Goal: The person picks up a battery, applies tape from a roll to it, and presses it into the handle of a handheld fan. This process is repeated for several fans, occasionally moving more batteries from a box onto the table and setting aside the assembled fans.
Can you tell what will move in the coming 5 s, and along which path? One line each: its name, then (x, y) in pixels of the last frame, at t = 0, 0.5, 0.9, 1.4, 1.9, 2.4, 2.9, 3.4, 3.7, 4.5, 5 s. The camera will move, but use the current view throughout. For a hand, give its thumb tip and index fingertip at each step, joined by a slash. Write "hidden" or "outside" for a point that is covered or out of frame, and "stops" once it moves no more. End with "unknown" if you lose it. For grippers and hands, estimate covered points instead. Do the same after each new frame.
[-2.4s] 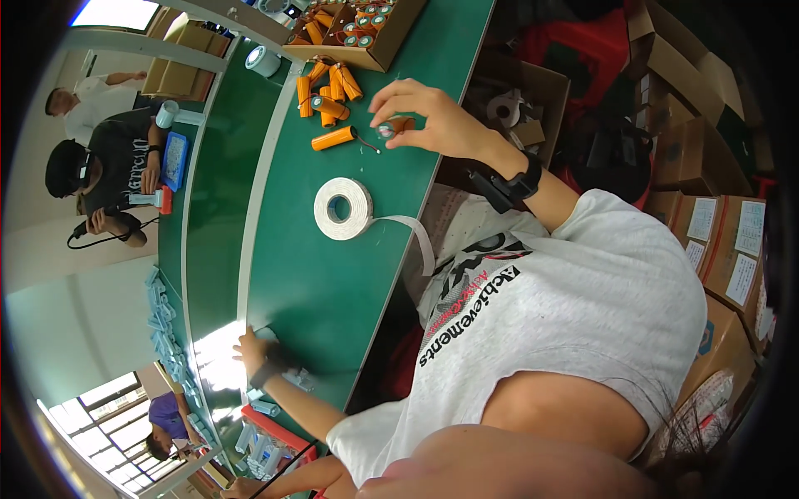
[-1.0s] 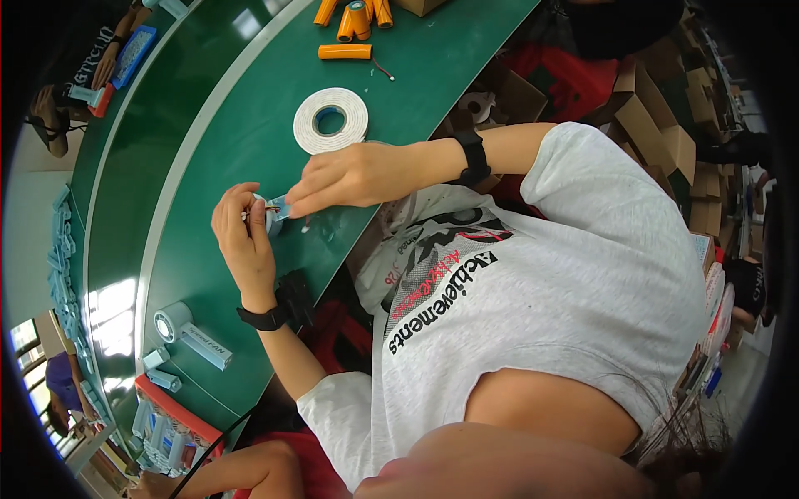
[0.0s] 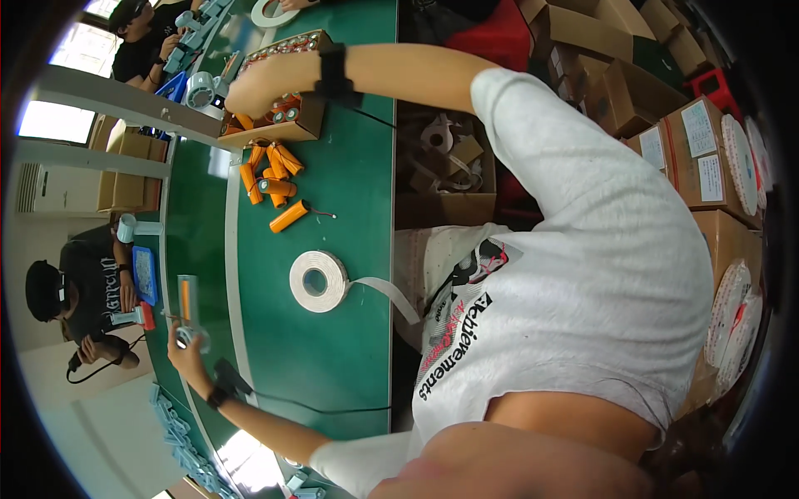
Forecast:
white tape roll: (318, 281) (318, 281) (300, 281) (249, 365) (270, 346) (285, 284) (305, 267) (319, 247) stops
orange battery: (186, 299) (204, 266) (204, 266) (204, 266) (204, 266) (204, 266) (204, 266) (204, 266) (204, 266) hidden hidden
orange battery: hidden (255, 180) (223, 155) (357, 259) (337, 272) (288, 236) (336, 61) (354, 171) (342, 298) hidden hidden
light blue handheld fan: (188, 322) (209, 287) (209, 287) (209, 287) (209, 287) (209, 287) (209, 287) (209, 287) (209, 287) hidden hidden
light blue handheld fan: (316, 451) (316, 451) (316, 451) (316, 451) (316, 451) (316, 451) (316, 451) (304, 441) (319, 366) (322, 357) (332, 357)
left hand: (197, 335)/(180, 320) (304, 283)/(288, 253) (280, 288)/(259, 275) (246, 362)/(234, 360) (257, 353)/(234, 345) (264, 292)/(232, 275) (289, 267)/(257, 256) (294, 431)/(275, 431) (313, 363)/(282, 361) (350, 341)/(341, 334) (335, 332)/(332, 335)
right hand: (257, 125)/(257, 119) (273, 187)/(269, 179) (213, 174)/(218, 172) (342, 293)/(352, 290) (338, 294)/(341, 285) (263, 227)/(259, 238) (366, 30)/(330, 28) (361, 184)/(341, 170) (344, 286)/(319, 276) (371, 336)/(353, 340) (392, 327)/(353, 326)

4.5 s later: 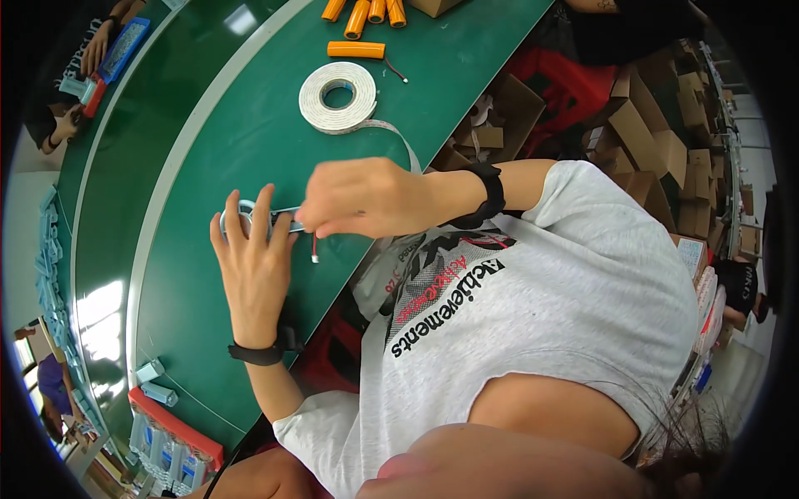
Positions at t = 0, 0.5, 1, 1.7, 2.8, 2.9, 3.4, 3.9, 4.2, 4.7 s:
white tape roll: (337, 95) (337, 95) (337, 95) (297, 124) (279, 114) (287, 105) (333, 102) stops
orange battery: hidden hidden (329, 208) outside outside outside outside outside hidden hidden
orange battery: (356, 50) (356, 50) (356, 50) (388, 73) (315, 59) (338, 56) (525, 37) (482, 108) (427, 127) (408, 143)
light blue handheld fan: (265, 221) (283, 221) (297, 216) outside outside outside outside outside outside hidden
light blue handheld fan: hidden hidden (134, 128) (134, 128) (134, 128) (134, 128) (151, 104) (170, 82) (193, 206) (225, 201)
light blue handheld fan: hidden hidden hidden (231, 21) (231, 21) (231, 21) (168, 61) (149, 77) (165, 216) (173, 220)
left hand: (285, 233)/(281, 218) (278, 210)/(272, 212) (255, 252)/(249, 207) (268, 122)/(260, 86) (232, 122)/(215, 82) (242, 111)/(228, 71) (256, 77)/(230, 35) (166, 116)/(144, 117) (205, 240)/(161, 243) (209, 190)/(175, 161)
right hand: (329, 232)/(311, 223) (342, 242)/(304, 215) (328, 232)/(301, 204) (375, 85)/(377, 67) (259, 65)/(257, 81) (308, 25)/(280, 40) (536, 14)/outside (478, 110)/(483, 87) (403, 121)/(405, 103) (390, 132)/(388, 117)

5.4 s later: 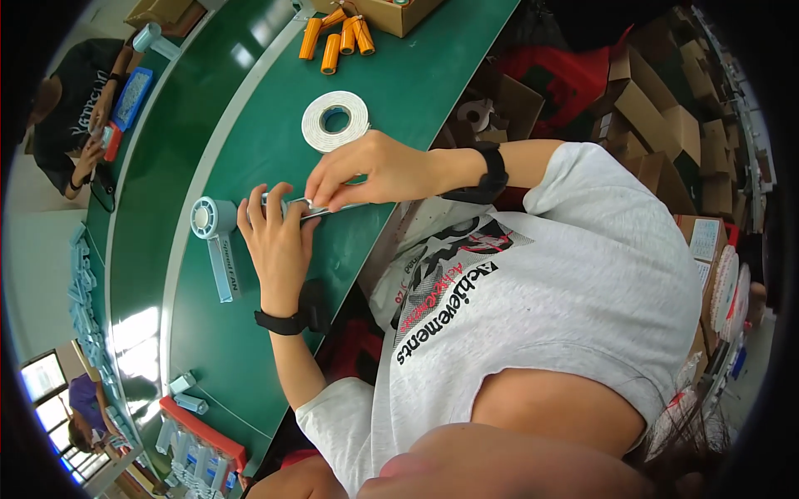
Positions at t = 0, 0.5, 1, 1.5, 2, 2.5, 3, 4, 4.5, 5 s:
white tape roll: (335, 121) (335, 121) (335, 121) (335, 121) (335, 121) (335, 121) (342, 133) (276, 171) (298, 179) (345, 168)
orange battery: hidden hidden (347, 210) (321, 213) (317, 195) (189, 106) (207, 92) (288, 40) stops
orange battery: (347, 36) (347, 36) (347, 36) (347, 36) (347, 36) (340, 51) (334, 64) (379, 147) (384, 118) (485, 15)
light blue handheld fan: (295, 210) (274, 234) (289, 227) (280, 211) (307, 168) (177, 127) (277, 31) stops
left hand: (302, 218)/(296, 205) (295, 214)/(289, 217) (283, 220)/(283, 221) (281, 223)/(280, 228) (292, 224)/(287, 206) (168, 143)/(160, 135) (308, 152)/(302, 128) (247, 179)/(236, 160) (254, 178)/(243, 142) (320, 157)/(299, 122)
right hand: (338, 210)/(324, 205) (350, 215)/(328, 214) (371, 230)/(334, 198) (340, 225)/(305, 209) (349, 231)/(324, 203) (294, 83)/(292, 77) (319, 97)/(318, 87) (311, 201)/(332, 188) (291, 142)/(290, 137) outside

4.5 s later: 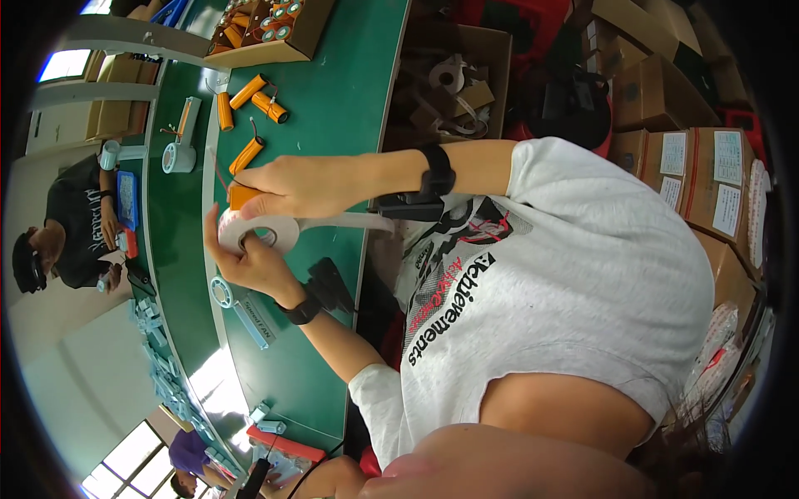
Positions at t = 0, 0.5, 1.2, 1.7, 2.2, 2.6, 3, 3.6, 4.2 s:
white tape roll: (258, 233) (304, 197) (293, 150) (293, 150) (293, 150) (293, 150) (293, 150) (280, 181) (208, 301)
orange battery: (245, 196) outside (242, 239) (269, 263) (283, 275) (281, 254) (195, 181) (195, 174) (195, 174)
orange battery: (246, 156) (246, 156) (246, 156) (246, 156) (246, 156) (246, 156) (246, 156) (303, 96) (358, 181)
light blue handheld fan: (237, 307) (237, 307) (285, 244) (282, 235) (290, 244) (287, 240) (187, 209) (194, 139) (194, 139)
left hand: (240, 232)/(215, 208) (288, 187)/(256, 165) (278, 262)/(238, 259) (320, 227)/(311, 219) (280, 225)/(278, 227) (282, 226)/(269, 219) (188, 229)/(172, 215) (261, 174)/(253, 158) (199, 300)/(183, 294)
right hand: (245, 198)/(248, 187) outside (313, 185)/(299, 178) (337, 221)/(321, 220) (360, 238)/(315, 216) (370, 241)/(333, 211) (255, 138)/(243, 127) (314, 113)/(299, 116) (344, 196)/(341, 197)

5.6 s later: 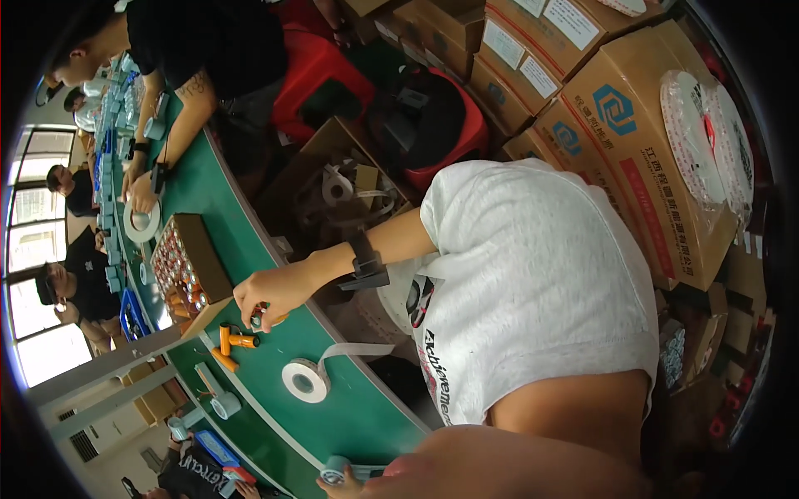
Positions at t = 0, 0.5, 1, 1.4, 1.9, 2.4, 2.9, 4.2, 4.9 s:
white tape roll: (305, 380) (305, 380) (305, 380) (305, 380) (305, 380) (305, 380) (305, 380) (330, 413) (306, 443)
orange battery: (258, 319) (281, 402) (310, 431) (331, 450) (331, 451) (331, 452) (335, 439) (236, 444) (236, 444)
orange battery: (243, 341) (243, 341) (243, 341) (243, 341) (243, 341) (243, 341) (243, 341) (309, 376) (285, 428)
light blue handheld fan: (342, 472) (319, 446) (308, 473) (317, 480) (319, 482) (324, 476) (317, 484) (254, 471) (254, 471)
left hand: (342, 458)/(322, 474) (354, 422)/(318, 422) (351, 420)/(335, 418) (344, 417)/(336, 420) (330, 423)/(327, 427) (328, 426)/(325, 428) (333, 427)/(327, 428) (321, 411)/(303, 402) (307, 442)/(287, 443)
right hand: (266, 332)/(255, 327) (287, 388)/(261, 385) (352, 430)/(338, 435) (359, 414)/(353, 424) (353, 413)/(339, 425) (357, 409)/(334, 423) (365, 408)/(340, 416) (335, 378)/(321, 367) (287, 435)/(288, 428)

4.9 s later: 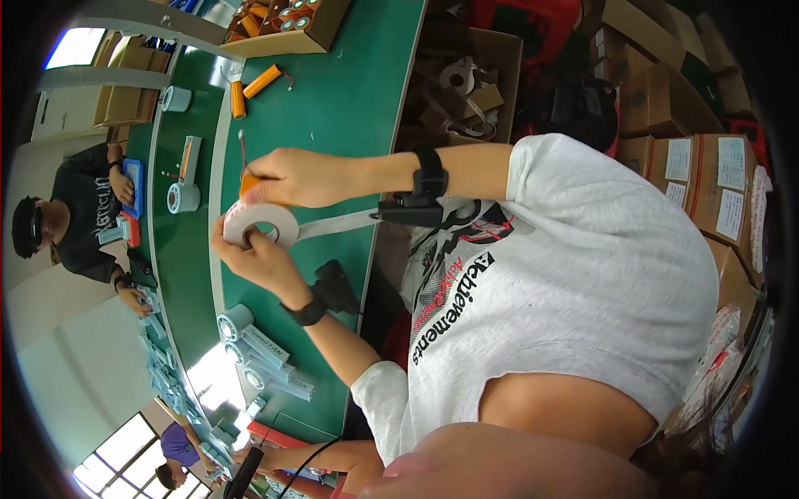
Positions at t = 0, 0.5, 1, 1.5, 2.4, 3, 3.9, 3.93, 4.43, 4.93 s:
white tape roll: (260, 227) (292, 197) (292, 197) (292, 197) (292, 197) (292, 197) (252, 260) (255, 258) (269, 231) (301, 222)
orange battery: (257, 188) (308, 63) (289, 174) (302, 204) (323, 247) (266, 224) (178, 187) stops
orange battery: (262, 81) (262, 81) (262, 81) (262, 81) (262, 81) (260, 98) (318, 167) (303, 171) (277, 181) (285, 193)
light blue handheld fan: (246, 332) (246, 332) (266, 303) (267, 293) (297, 273) (182, 251) (185, 209) stops
left hand: (246, 232)/(225, 214) (290, 205)/(242, 182) (260, 296)/(232, 276) (312, 267)/(291, 257) (318, 265)/(296, 247) (180, 256)/(161, 270) (239, 263)/(219, 250) (241, 260)/(220, 246) (264, 234)/(230, 218) (252, 332)/(211, 321)
right hand: (248, 199)/(252, 195) (304, 26)/(288, 15) (302, 178)/(279, 168) (320, 253)/(308, 259) (379, 234)/(334, 233) (259, 95)/(250, 86) (311, 182)/(312, 180) (296, 191)/(298, 187) (258, 155)/(251, 168) (301, 163)/(282, 154)

